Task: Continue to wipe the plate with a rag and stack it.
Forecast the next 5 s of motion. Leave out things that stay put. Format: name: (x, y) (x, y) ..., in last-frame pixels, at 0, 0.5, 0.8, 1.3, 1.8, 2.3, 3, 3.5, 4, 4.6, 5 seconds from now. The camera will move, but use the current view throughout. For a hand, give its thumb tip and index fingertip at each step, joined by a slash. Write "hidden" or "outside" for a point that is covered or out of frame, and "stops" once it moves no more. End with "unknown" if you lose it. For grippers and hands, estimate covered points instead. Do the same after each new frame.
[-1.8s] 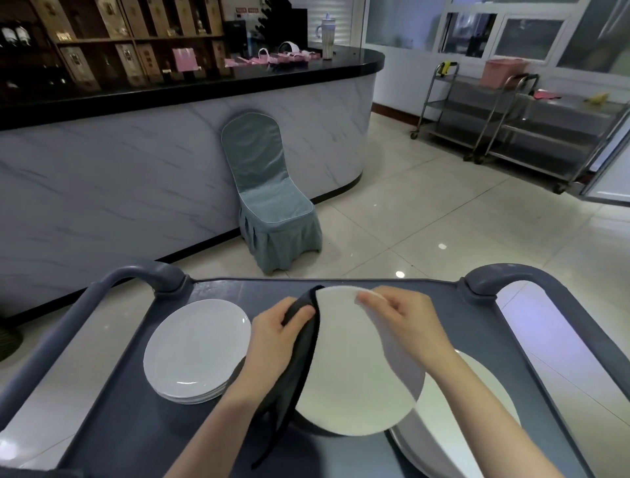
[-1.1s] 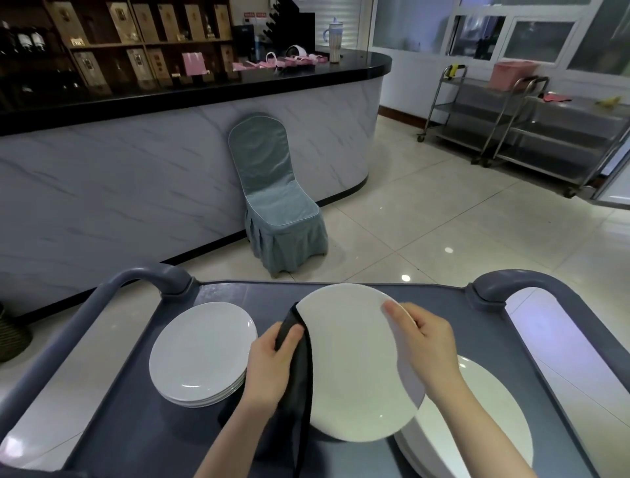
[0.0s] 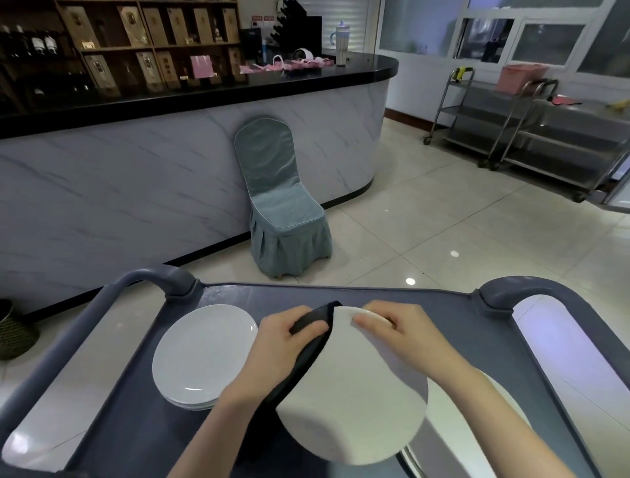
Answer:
white round plate: (352, 385) (346, 391) (346, 356) (342, 341) (358, 389) (346, 336) (335, 325) (329, 327) (353, 348) (353, 326) (363, 357)
dark gray and purple rag: (283, 384) (276, 392) (277, 393) (286, 394) (288, 395) (297, 398) (311, 400) (263, 383) (313, 352) (294, 358) (315, 384)
left hand: (323, 320)/(316, 332) (320, 324)/(319, 329) (292, 322)/(297, 330) (289, 317)/(295, 319) (326, 323)/(319, 332) (285, 314)/(295, 325) (284, 327)/(293, 329) (273, 299)/(283, 309) (324, 287)/(314, 253) (367, 347)/(365, 297) (342, 307)/(343, 270)
right hand: (354, 318)/(361, 336) (356, 321)/(368, 344) (389, 307)/(384, 324) (398, 305)/(399, 341) (361, 323)/(374, 337) (397, 317)/(388, 326) (382, 318)/(370, 315) (361, 372)/(334, 350) (347, 321)/(335, 339) (380, 299)/(360, 310) (388, 313)/(372, 339)

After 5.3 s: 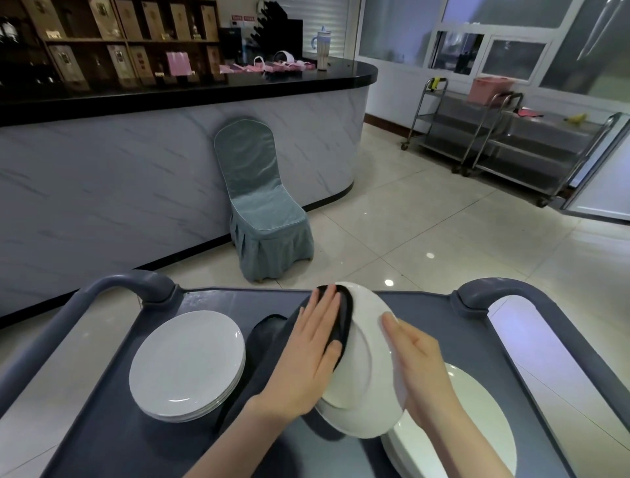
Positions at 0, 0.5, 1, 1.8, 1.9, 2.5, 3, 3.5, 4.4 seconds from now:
white round plate: (354, 360) (361, 332) (361, 315) (346, 331) (344, 344) (347, 351) (350, 355) (317, 339) (207, 356)
dark gray and purple rag: (281, 355) (268, 381) (279, 385) (284, 381) (282, 382) (282, 378) (281, 379) (267, 396) (267, 396)
left hand: (334, 335)/(337, 292) (323, 368)/(318, 323) (344, 391)/(339, 338) (361, 363)/(371, 314) (355, 345)/(362, 298) (354, 362)/(356, 317) (349, 356)/(348, 313) (272, 333)/(280, 320) (154, 367)/(149, 344)
right hand: (380, 313)/(367, 336) (410, 297)/(388, 304) (411, 291)/(392, 294) (379, 318)/(358, 312) (376, 322)/(356, 313) (384, 321)/(362, 319) (382, 325)/(359, 326) (321, 346)/(308, 358) (252, 363)/(251, 342)

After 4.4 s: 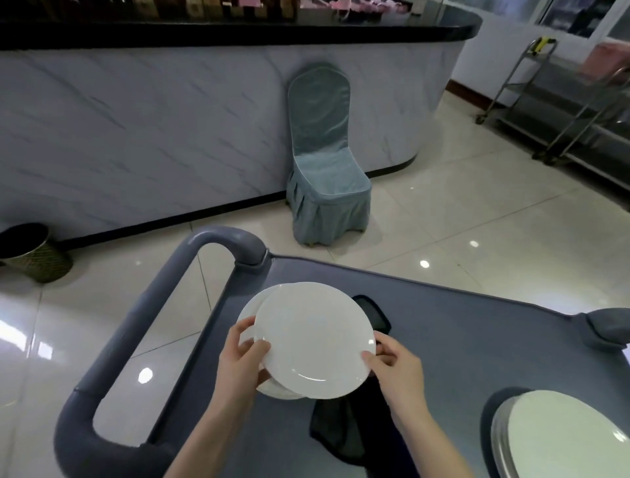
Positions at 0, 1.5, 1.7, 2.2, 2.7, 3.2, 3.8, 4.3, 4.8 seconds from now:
white round plate: (314, 340) (283, 337) stops
white round plate: (576, 448) (576, 448) (576, 448) outside (567, 472) (507, 437) (483, 431) (475, 398) (478, 401)
dark gray and purple rag: (358, 409) (358, 409) (358, 409) (358, 409) (358, 409) (358, 409) (385, 406) (414, 395) (414, 399)
left hand: (268, 345)/(263, 319) (369, 367)/(377, 356) (452, 409)/(450, 404) (531, 474)/(511, 425) (521, 471)/(515, 418) (421, 409)/(426, 388) (398, 368)/(388, 372) (487, 448)/(500, 419) (480, 379)/(487, 336)
right hand: (365, 358)/(365, 336) (451, 384)/(447, 373) (553, 442)/(546, 423) outside outside (584, 436)/(586, 425) (553, 419)/(537, 433) (546, 387)/(540, 409) (556, 383)/(539, 402)

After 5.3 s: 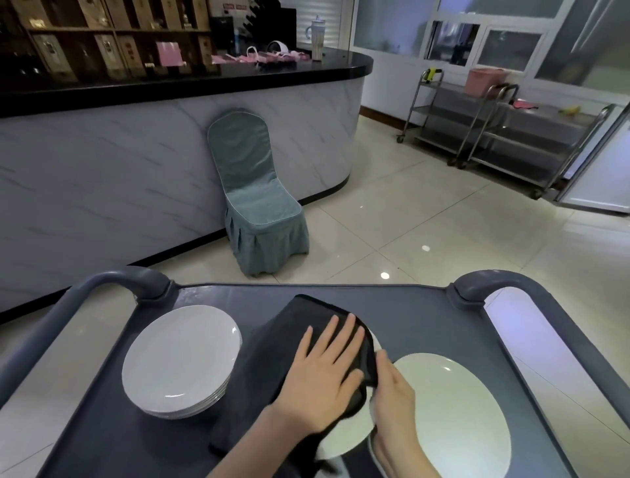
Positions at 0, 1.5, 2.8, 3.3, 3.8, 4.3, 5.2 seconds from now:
white round plate: (333, 386) (338, 391) (357, 357) (361, 376) (350, 385) (336, 333) (341, 401)
dark gray and purple rag: (281, 375) (268, 374) (293, 397) (293, 387) (277, 388) (276, 387) (272, 394)
left hand: (354, 372)/(357, 336) (349, 335)/(349, 289) (294, 328)/(302, 337) (312, 311)/(309, 323) (312, 319)/(306, 327) (280, 302)/(277, 325) (319, 335)/(303, 347)
right hand: (377, 351)/(359, 354) (365, 338)/(353, 329) (394, 311)/(390, 300) (385, 324)/(377, 317) (371, 332)/(361, 326) (386, 318)/(397, 304) (358, 333)/(356, 348)

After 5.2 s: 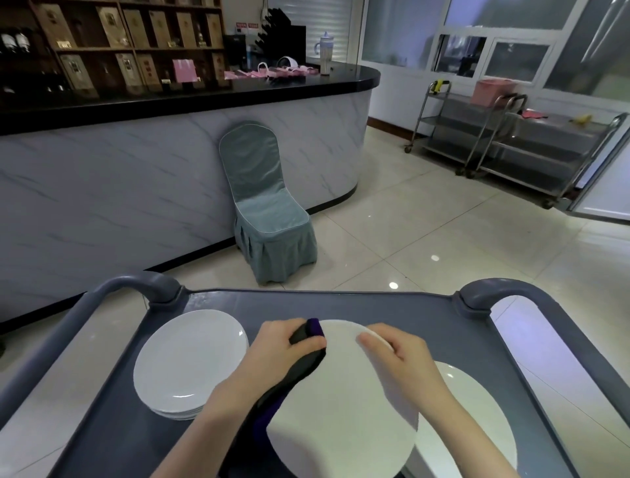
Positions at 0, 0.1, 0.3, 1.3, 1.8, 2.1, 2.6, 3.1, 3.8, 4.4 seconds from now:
white round plate: (343, 402) (352, 405) (350, 363) (341, 374) (349, 364) (335, 390) (333, 393) (322, 323) (327, 345) (339, 373)
dark gray and purple rag: (276, 394) (284, 396) (285, 410) (268, 394) (280, 408) (276, 376) (268, 382) (285, 400) (286, 420) (272, 393)
left hand: (322, 338)/(306, 349) (323, 341)/(310, 352) (294, 332)/(293, 353) (308, 317)/(289, 337) (300, 320)/(298, 333) (326, 328)/(308, 335) (324, 329)/(299, 335) (266, 303)/(271, 329) (272, 325)/(279, 346) (294, 321)/(288, 340)
right hand: (360, 337)/(358, 351) (360, 333)/(363, 348) (392, 311)/(382, 320) (366, 321)/(362, 312) (386, 309)/(375, 319) (353, 322)/(351, 337) (346, 322)/(346, 339) (381, 310)/(373, 311) (377, 315)/(371, 339) (353, 313)/(366, 336)

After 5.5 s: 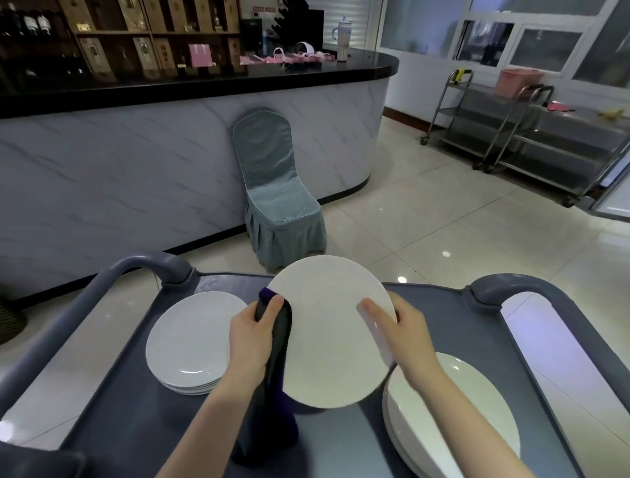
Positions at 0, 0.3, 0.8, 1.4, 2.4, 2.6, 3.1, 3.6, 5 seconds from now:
white round plate: (330, 331) (336, 362) (320, 297) (321, 314) (350, 327) (347, 319) (352, 333) (352, 346) (347, 340)
dark gray and purple rag: (270, 384) (260, 363) (296, 382) (253, 372) (279, 344) (284, 337) (284, 339) (277, 335) (277, 368)
left hand: (277, 295)/(281, 316) (315, 301)/(302, 309) (274, 300)/(281, 309) (268, 288)/(279, 298) (340, 282)/(330, 247) (354, 302)/(352, 259) (352, 299)/(349, 259) (337, 302)/(336, 265) (311, 296)/(309, 261)
right hand: (365, 299)/(360, 304) (343, 299)/(373, 318) (364, 307)/(356, 301) (365, 350)/(330, 331) (361, 293)/(357, 337) (367, 285)/(352, 321) (362, 295)/(360, 337) (372, 314)/(359, 300) (386, 298)/(385, 273)

